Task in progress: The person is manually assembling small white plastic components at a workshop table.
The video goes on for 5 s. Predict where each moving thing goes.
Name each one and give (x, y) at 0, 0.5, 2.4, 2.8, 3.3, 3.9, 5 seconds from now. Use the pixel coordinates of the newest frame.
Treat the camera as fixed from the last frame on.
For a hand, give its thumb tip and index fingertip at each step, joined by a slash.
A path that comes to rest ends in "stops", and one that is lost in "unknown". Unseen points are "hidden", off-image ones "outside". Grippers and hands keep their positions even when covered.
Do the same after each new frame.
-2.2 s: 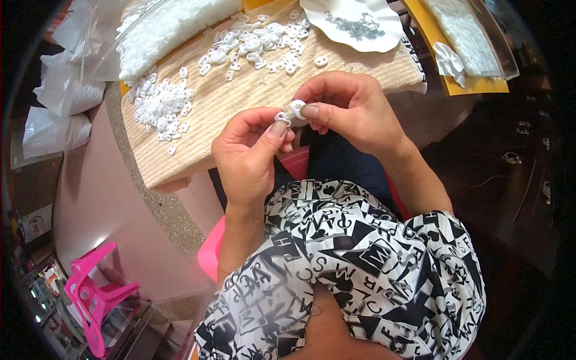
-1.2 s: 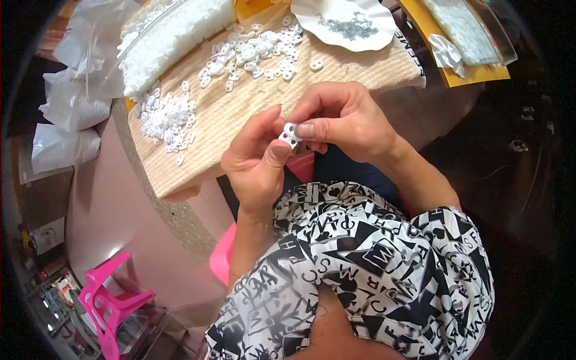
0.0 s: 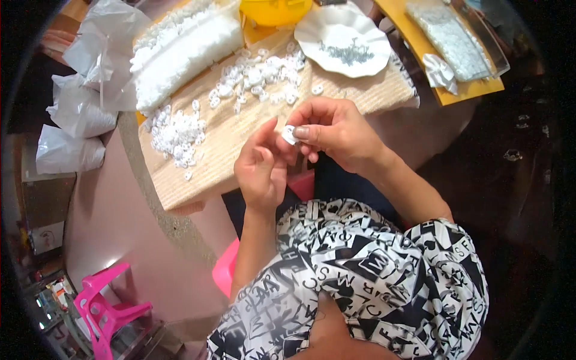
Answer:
white plastic cord-lock insert: hidden hidden (259, 110) (295, 135) (293, 142) (292, 148) (290, 143)
left hand: (262, 148)/(274, 120) (271, 137)/(268, 125) (258, 112)/(259, 110) (289, 138)/(288, 131) (290, 148)/(287, 135) (291, 150)/(288, 145) (288, 145)/(284, 138)
right hand: (300, 130)/(294, 126) outside (313, 113)/(308, 118) (309, 120)/(303, 125) (304, 132)/(298, 138) (301, 145)/(301, 147) (302, 138)/(299, 136)

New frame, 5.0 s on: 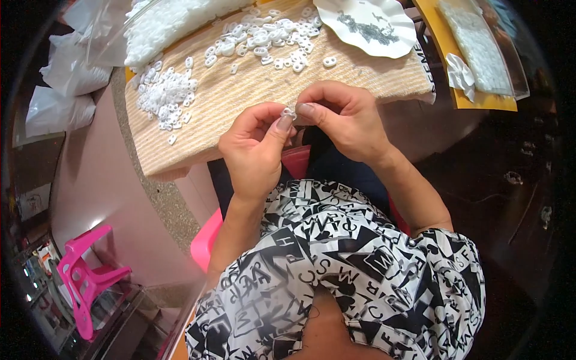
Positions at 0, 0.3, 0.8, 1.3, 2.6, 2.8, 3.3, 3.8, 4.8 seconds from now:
white plastic cord-lock insert: (289, 114) (293, 119) (290, 118) (232, 93) (236, 96) (244, 97) (278, 109) (287, 113) (291, 116)
white oval cord-lock housing: hidden hidden hidden hidden hidden (284, 63) (317, 91) (305, 103) (305, 107)
left hand: (287, 116)/(284, 108) (291, 120)/(290, 113) (288, 120)/(287, 113) (231, 97)/(231, 90) (234, 99)/(233, 91) (241, 101)/(239, 92) (275, 115)/(272, 103) (283, 117)/(282, 106) (289, 120)/(288, 110)
right hand: (304, 110)/(300, 107) (304, 112)/(300, 115) (300, 113)/(299, 116) (280, 52)/(274, 47) (264, 47)/(265, 45) (288, 57)/(278, 59) (327, 89)/(307, 85) (312, 107)/(300, 96) (316, 111)/(302, 96)

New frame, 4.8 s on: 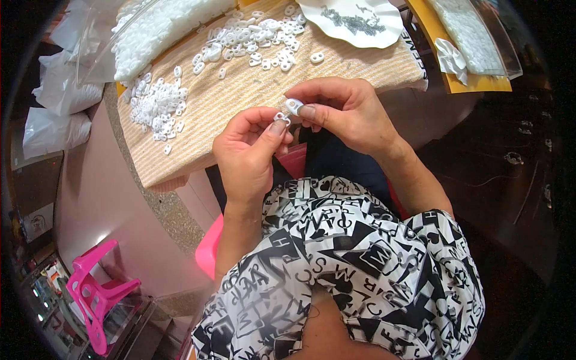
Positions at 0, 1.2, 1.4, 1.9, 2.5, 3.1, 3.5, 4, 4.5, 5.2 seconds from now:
white plastic cord-lock insert: (282, 118) (292, 130) (293, 138) (290, 137) (291, 116) hidden hidden hidden hidden hidden
white oval cord-lock housing: (294, 107) (295, 121) (296, 132) (293, 132) (293, 109) hidden hidden hidden hidden hidden
white plastic cord-lock insert: (222, 73) (222, 73) (222, 73) (222, 73) (222, 73) (222, 73) (222, 73) (222, 73) (222, 73) (273, 107)
left hand: (279, 122)/(278, 112) (291, 133)/(286, 107) (295, 145)/(290, 116) (295, 144)/(286, 125) (289, 132)/(284, 98) (255, 111)/(254, 98) (248, 109)/(244, 95) (231, 105)/(229, 97) (211, 87)/(208, 82) (270, 109)/(266, 100)
right hand: (305, 110)/(290, 97) (305, 121)/(300, 114) (303, 131)/(300, 124) (298, 132)/(297, 130) (303, 109)/(294, 104) outside outside outside (357, 19)/(344, 9) (307, 109)/(300, 106)

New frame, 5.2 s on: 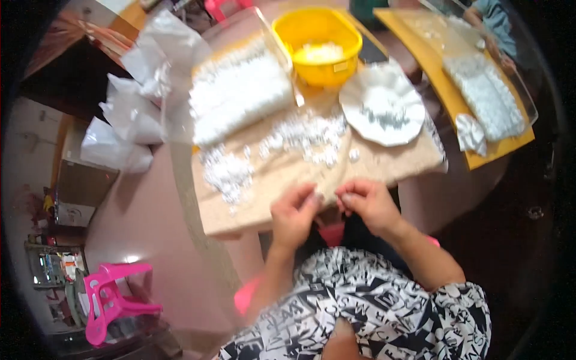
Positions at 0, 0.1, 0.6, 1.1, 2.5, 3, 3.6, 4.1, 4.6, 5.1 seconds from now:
white plastic cord-lock insert: (319, 194) (324, 201) (333, 207) (336, 199) (333, 204) (333, 204) (333, 206) (332, 209) (250, 171) hidden
left hand: (316, 196)/(314, 188) (321, 202)/(321, 194) (333, 208)/(331, 200) (336, 201)/(335, 193) (330, 208)/(329, 199) (330, 207)/(328, 199) (332, 210)/(330, 202) (333, 212)/(330, 204) (249, 177)/(250, 172) (286, 164)/(287, 158)
right hand: (343, 197)/(338, 195) (343, 196)/(339, 192) (342, 194)/(339, 191) (341, 191)/(339, 190) (343, 197)/(339, 199) (341, 199)/(338, 200) (343, 201)/(341, 203) (339, 206)/(337, 206) (352, 184)/(349, 188) (348, 189)/(347, 190)

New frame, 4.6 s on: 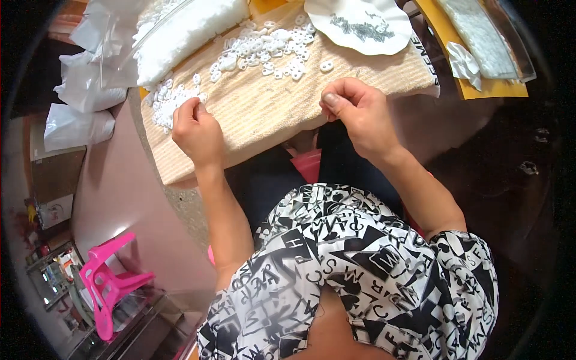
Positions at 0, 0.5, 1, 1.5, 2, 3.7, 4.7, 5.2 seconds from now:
white plastic cord-lock insert: hidden hidden hidden (285, 110) (300, 115) (274, 116) (279, 125) (200, 111)
left hand: (202, 106)/(202, 99) (243, 83)/(243, 76) (273, 74)/(270, 71) (276, 118)/(277, 101) (297, 122)/(294, 113) (269, 122)/(267, 109) (280, 127)/(276, 120) (199, 118)/(193, 110)
right hand: (326, 97)/(324, 102) (322, 103)/(321, 106) (320, 107)/(318, 112) (318, 106)/(315, 110) (314, 114)/(311, 116) (284, 104)/(280, 109) (286, 118)/(286, 122) (301, 90)/(296, 85)

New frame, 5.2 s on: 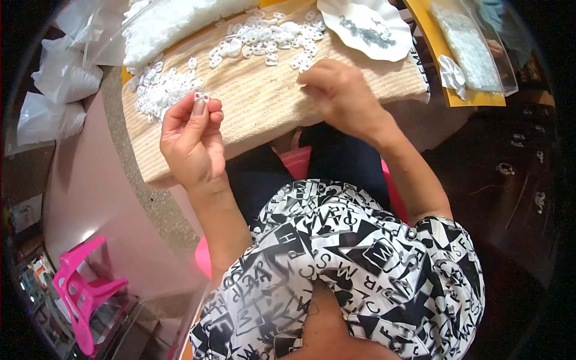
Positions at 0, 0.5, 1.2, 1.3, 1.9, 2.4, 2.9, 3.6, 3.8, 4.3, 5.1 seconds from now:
white plastic cord-lock insert: (202, 98) (213, 99) (224, 99) (225, 99) (229, 99) (284, 109) (279, 110) (286, 115) (287, 116) (287, 115) (291, 118)
white oval cord-lock housing: hidden hidden hidden hidden hidden (289, 98) (300, 93) (300, 99) (301, 100) (302, 97) (296, 108)
left hand: (200, 106)/(193, 96) (210, 106)/(204, 96) (221, 104)/(217, 95) (221, 104)/(218, 95) (225, 105)/(222, 96) (276, 115)/(277, 101) (275, 115)/(273, 102) (281, 119)/(279, 106) (282, 119)/(279, 106) stops
right hand: (312, 86)/(307, 80) (297, 48)/(290, 44) (293, 42)/(291, 37) (287, 33)/(281, 28) (266, 47)/(266, 43) (297, 103)/(286, 92) (306, 94)/(295, 85) (309, 100)/(297, 94) (309, 101)/(299, 96) (310, 98)/(298, 93) (307, 110)/(296, 106)

